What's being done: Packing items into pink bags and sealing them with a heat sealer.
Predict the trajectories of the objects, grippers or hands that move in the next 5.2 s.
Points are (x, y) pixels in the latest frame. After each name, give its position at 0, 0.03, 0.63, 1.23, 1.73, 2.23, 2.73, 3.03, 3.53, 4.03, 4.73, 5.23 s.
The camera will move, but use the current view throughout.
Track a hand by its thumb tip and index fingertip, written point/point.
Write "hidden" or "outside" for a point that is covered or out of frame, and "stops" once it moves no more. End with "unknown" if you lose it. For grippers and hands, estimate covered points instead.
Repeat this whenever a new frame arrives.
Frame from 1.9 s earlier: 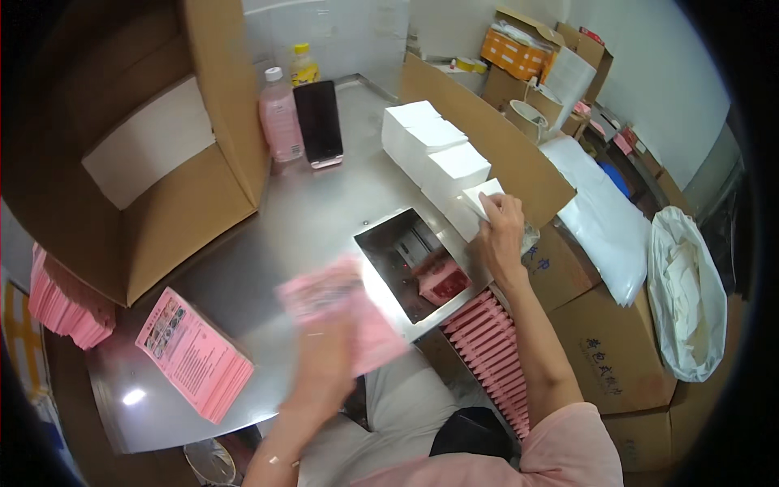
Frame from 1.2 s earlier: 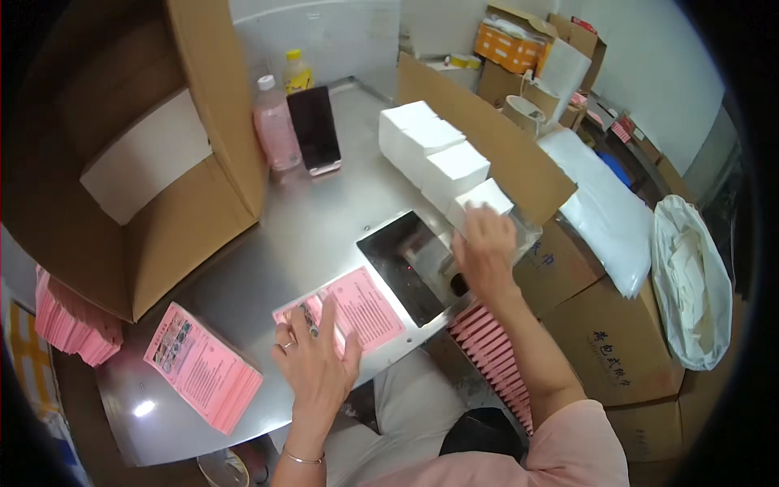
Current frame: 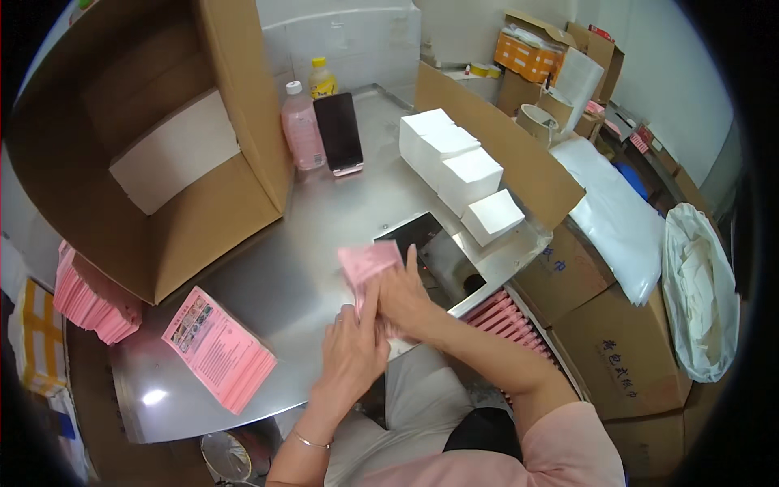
pink printed bag: (375, 286) (377, 278) (449, 269) hidden hidden hidden hidden hidden hidden hidden hidden hidden
pink printed bag: (218, 347) (218, 347) (221, 349) (349, 313) (375, 293) (357, 304) (378, 298) (419, 276) (448, 269) hidden hidden hidden
pink printed bag: hidden hidden hidden (222, 349) (222, 349) (222, 349) (222, 349) (222, 349) (215, 326) (374, 298) (360, 293) (396, 314)
left hand: (381, 349)/(369, 296) (377, 349)/(365, 296) (218, 365)/(208, 343) (352, 340)/(349, 328) (381, 333)/(353, 288) (374, 329)/(348, 307) (385, 347)/(374, 296) (335, 367)/(338, 339) (226, 347)/(222, 338) (386, 348)/(366, 299) (379, 332)/(346, 313) (387, 342)/(378, 312)
right hand: (380, 308)/(378, 295) (381, 296)/(381, 285) (483, 227)/(487, 218) (493, 226)/(492, 210) (363, 325)/(351, 305) (484, 229)/(486, 221) (380, 322)/(377, 303) (422, 279)/(423, 277) (481, 227)/(485, 222) (379, 327)/(369, 304) (485, 230)/(488, 228) (477, 247)/(472, 226)

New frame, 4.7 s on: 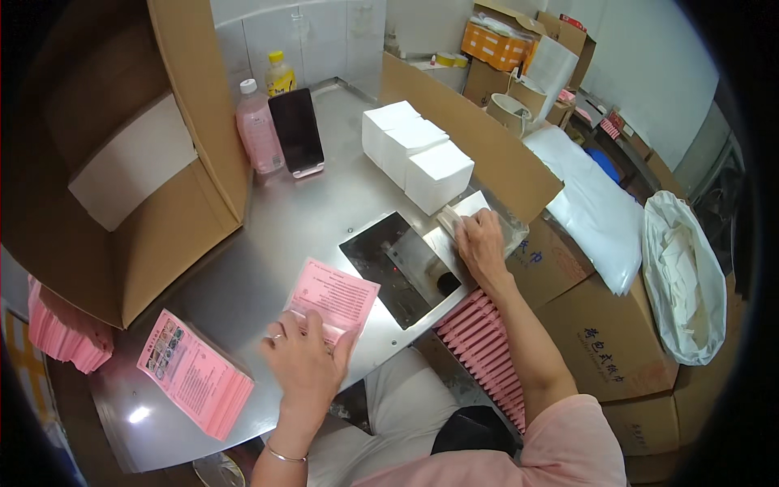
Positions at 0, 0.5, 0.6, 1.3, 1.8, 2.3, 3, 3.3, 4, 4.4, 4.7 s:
pink printed bag: (329, 309) (370, 331) (367, 336) (434, 282) (434, 282) hidden hidden hidden hidden hidden hidden
pink printed bag: (195, 371) (195, 371) (195, 371) (193, 369) (310, 328) (362, 329) (323, 317) (335, 318) (341, 314) (340, 310) (359, 279)
short white tissue stack: (464, 217) (464, 217) (464, 217) (464, 217) (464, 217) (464, 217) (461, 230) (496, 175) hidden hidden hidden
folded white tissues: (461, 213) (455, 214) (376, 302) hidden hidden hidden hidden hidden hidden hidden hidden
folded white tissues: hidden hidden hidden hidden (467, 210) (401, 253) hidden hidden hidden hidden hidden
folded white tissues: hidden hidden hidden hidden hidden hidden hidden hidden (439, 160) (355, 340) hidden
left hand: (355, 341)/(318, 323) (364, 350)/(352, 320) (356, 359)/(344, 320) (206, 385)/(197, 378) (304, 347)/(301, 344) (361, 358)/(355, 333) (344, 336)/(314, 311) (350, 342)/(319, 326) (349, 336)/(327, 322) (354, 357)/(335, 319) (344, 349)/(321, 307)
right hand: (459, 224)/(462, 223) (451, 244)/(445, 222) (406, 320)/(390, 305) (433, 242)/(437, 234) (459, 227)/(463, 229) (415, 285)/(403, 267) (436, 258)/(447, 243) (497, 188)/(494, 185) (431, 179)/(431, 172) (378, 326)/(362, 307) (357, 288)/(350, 274)

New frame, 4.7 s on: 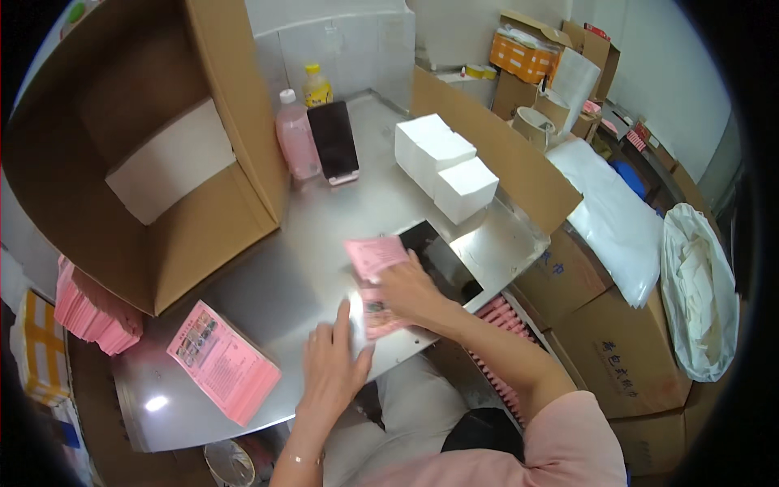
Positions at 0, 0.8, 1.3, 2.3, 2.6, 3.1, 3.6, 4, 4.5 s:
pink printed bag: (382, 284) (452, 285) hidden hidden hidden hidden hidden hidden hidden
pink printed bag: (223, 360) (207, 344) (379, 320) (371, 311) (380, 316) (363, 296) (434, 274) (434, 274) hidden
pink printed bag: hidden hidden (220, 364) (220, 364) (220, 364) (220, 364) (217, 365) (313, 324) (373, 323)
white tissue stack: (465, 190) (478, 218) stops
left hand: (364, 349)/(345, 307) (211, 365)/(208, 358) (368, 344)/(366, 331) (387, 336)/(364, 317) (384, 336)/(371, 315) (381, 348)/(367, 296) (226, 386)/(212, 372) (325, 357)/(321, 338) (371, 351)/(368, 333)
right hand: (380, 293)/(374, 278) (463, 222)/(471, 210) (449, 245)/(445, 223) (469, 222)/(471, 220) (475, 224)/(473, 217) (373, 316)/(369, 298) (456, 241)/(459, 227) (470, 227)/(472, 220) (471, 235)/(465, 213)

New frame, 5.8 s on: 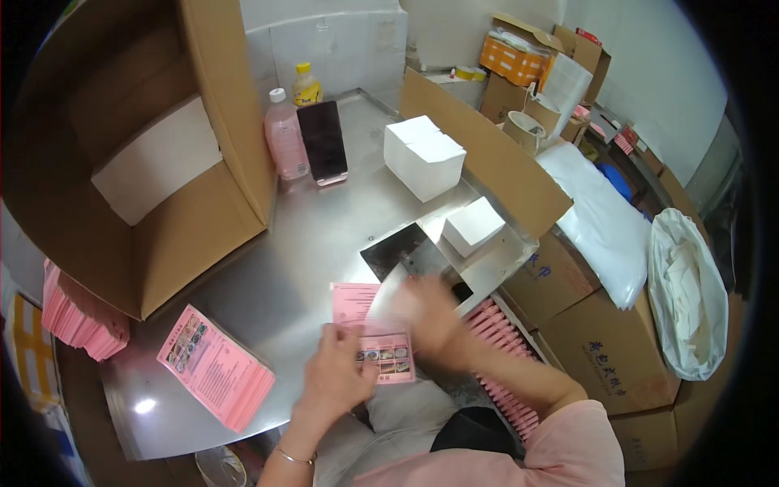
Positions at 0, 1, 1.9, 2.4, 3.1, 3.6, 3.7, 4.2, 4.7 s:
pink printed bag: (372, 332) (437, 270) hidden hidden hidden hidden hidden hidden hidden
pink printed bag: (215, 365) (210, 347) (372, 319) (341, 319) (363, 313) (369, 310) (362, 303) (431, 273) (431, 273)
pink printed bag: hidden hidden (216, 364) (216, 364) (216, 364) (216, 364) (216, 364) (216, 359) (347, 322)
folded white tissues: hidden hidden hidden hidden (477, 219) (366, 351) hidden hidden hidden
left hand: (372, 362)/(359, 325) (221, 366)/(208, 343) (372, 352)/(346, 307) (361, 338)/(334, 300) (377, 333)/(354, 318) (364, 354)/(351, 303) (375, 351)/(366, 300) (242, 384)/(237, 370) (347, 349)/(347, 334)
right hand: (413, 318)/(404, 299) (467, 232)/(468, 226) (424, 268)/(408, 249) (370, 329)/(356, 309) (469, 235)/(469, 232) (376, 369)/(363, 353) (367, 329)/(359, 307) (444, 249)/(449, 245) (463, 236)/(467, 228)

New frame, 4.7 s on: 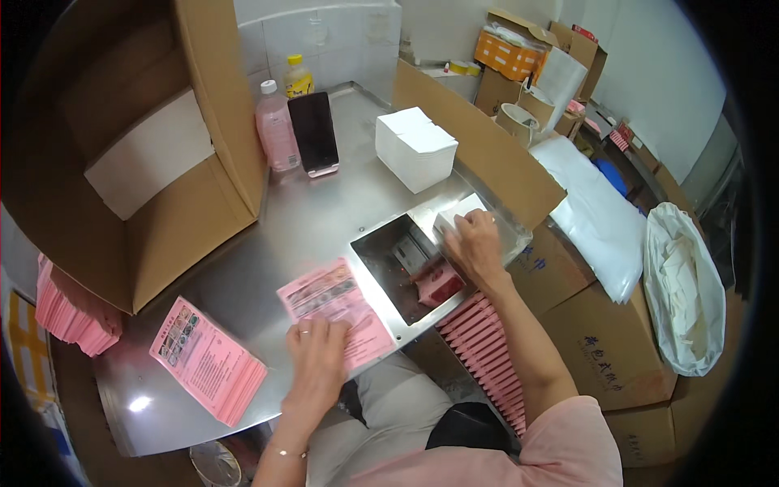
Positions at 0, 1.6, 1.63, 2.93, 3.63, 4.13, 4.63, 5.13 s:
pink printed bag: (335, 317) (367, 322) (370, 321) (439, 285) hidden hidden hidden hidden
pink printed bag: (208, 359) (208, 359) (208, 359) (330, 316) (363, 319) (318, 325) (342, 315) (344, 314)
white tissue stack: (464, 220) (464, 220) (464, 220) (464, 220) (464, 220) (464, 220) (469, 116) hidden
folded white tissues: hidden (454, 228) (424, 245) hidden hidden hidden hidden hidden
folded white tissues: hidden hidden hidden (458, 219) (384, 270) hidden hidden hidden
left hand: (334, 343)/(335, 328) (360, 341)/(345, 318) (363, 346)/(348, 319) (322, 345)/(324, 330) (362, 350)/(353, 319) (349, 344)/(318, 312) (346, 334)/(324, 316) (348, 331)/(329, 316)
right hand: (453, 228)/(456, 220) (449, 256)/(443, 233) (433, 272)/(425, 249) (447, 238)/(453, 230) (401, 299)/(392, 278) (404, 279)/(411, 257) (454, 145)/(452, 137) (412, 155)/(416, 152)

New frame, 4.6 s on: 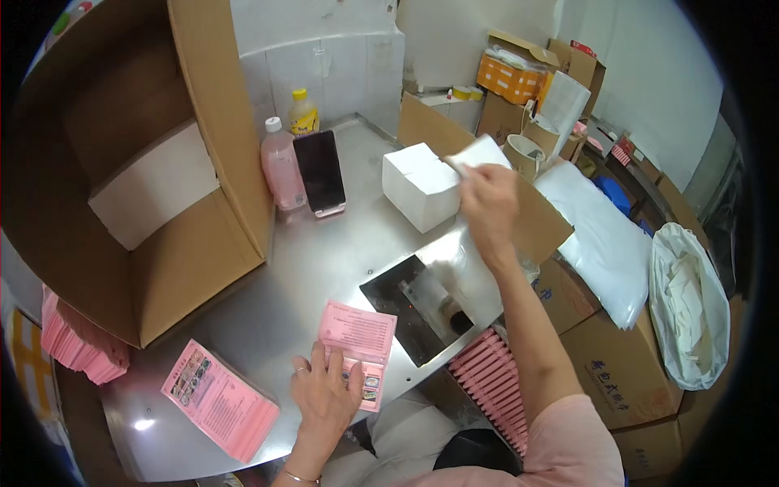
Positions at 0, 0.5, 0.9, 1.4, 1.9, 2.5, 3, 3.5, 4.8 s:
pink printed bag: (353, 354) (355, 354) (370, 353) (371, 320) (436, 309) hidden hidden hidden hidden
pink printed bag: (219, 398) (219, 398) (219, 398) (219, 398) (225, 400) (211, 396) (336, 362) (356, 332) (382, 358)
double stack of white tissues: (422, 186) (422, 186) (422, 186) (422, 186) (423, 193) (449, 232) (458, 234) stops
left hand: (357, 372)/(335, 355) (358, 369)/(340, 355) (368, 376)/(354, 355) (358, 385)/(338, 345) (214, 422)/(203, 408) (202, 407)/(201, 402) (347, 379)/(345, 374) (371, 373)/(338, 332) (375, 387)/(362, 357)
right hand: (462, 185)/(460, 177) (420, 193)/(423, 190) (434, 212)/(425, 190) (370, 330)/(367, 316) (408, 151)/(413, 151) (445, 217)/(450, 207) (470, 248)/(468, 234) (352, 362)/(334, 344) (435, 316)/(423, 294)

